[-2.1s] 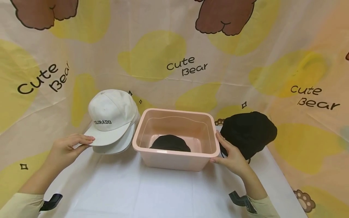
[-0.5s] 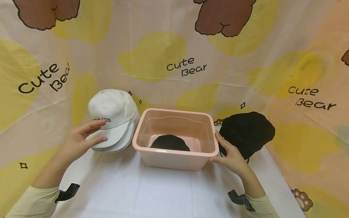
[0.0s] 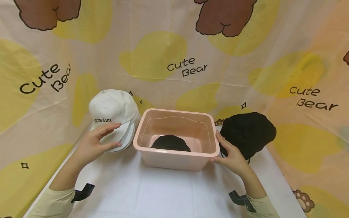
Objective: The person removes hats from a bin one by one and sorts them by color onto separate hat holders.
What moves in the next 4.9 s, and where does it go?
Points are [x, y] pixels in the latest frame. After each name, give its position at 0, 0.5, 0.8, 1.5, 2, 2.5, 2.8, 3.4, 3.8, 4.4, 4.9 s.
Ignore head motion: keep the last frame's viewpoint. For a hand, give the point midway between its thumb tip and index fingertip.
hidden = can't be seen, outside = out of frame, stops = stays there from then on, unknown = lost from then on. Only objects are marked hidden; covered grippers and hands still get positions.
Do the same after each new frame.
left hand: [118, 136] [129, 141] [133, 142] [136, 144] [137, 143] [136, 144] stops

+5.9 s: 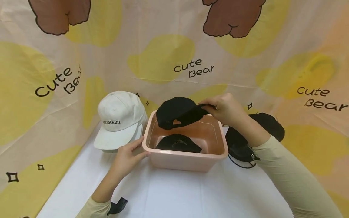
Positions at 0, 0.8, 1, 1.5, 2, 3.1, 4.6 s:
black baseball cap: [182, 112] [209, 94] [219, 91] [242, 92] [258, 101] [263, 120] [261, 136]
right hand: [199, 107] [233, 95] [245, 94] [271, 98] [288, 110] [292, 138] [282, 165]

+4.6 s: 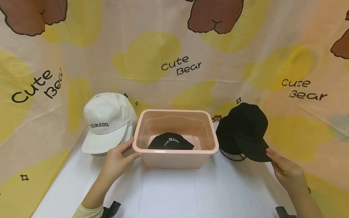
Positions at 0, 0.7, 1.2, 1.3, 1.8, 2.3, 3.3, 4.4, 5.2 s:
black baseball cap: [248, 129] [247, 124] [251, 121] [251, 120] [247, 124] [231, 118] stops
right hand: [268, 155] [270, 147] [269, 140] [266, 140] [258, 148] [256, 140] [195, 113] [168, 144] [168, 149]

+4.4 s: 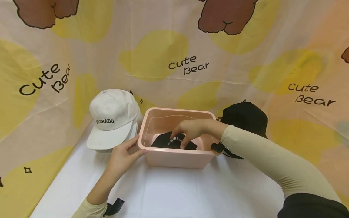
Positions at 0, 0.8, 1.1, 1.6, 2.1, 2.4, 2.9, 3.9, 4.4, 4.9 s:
black COLORADO baseball cap: [172, 142] [171, 142] [171, 141] [176, 139] [180, 133] [183, 127] [192, 114] [233, 83] [243, 88] [247, 98]
right hand: [174, 144] [173, 149] [176, 146] [177, 131] [184, 119] [193, 111] [215, 101] [260, 80] [269, 88] [274, 100]

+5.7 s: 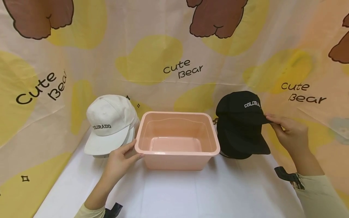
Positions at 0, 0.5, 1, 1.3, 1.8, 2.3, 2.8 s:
black COLORADO baseball cap: [242, 108] [241, 113] [241, 120] [240, 126] stops
right hand: [266, 117] [265, 128] [264, 138] [260, 145] [259, 149] [256, 152] [251, 151]

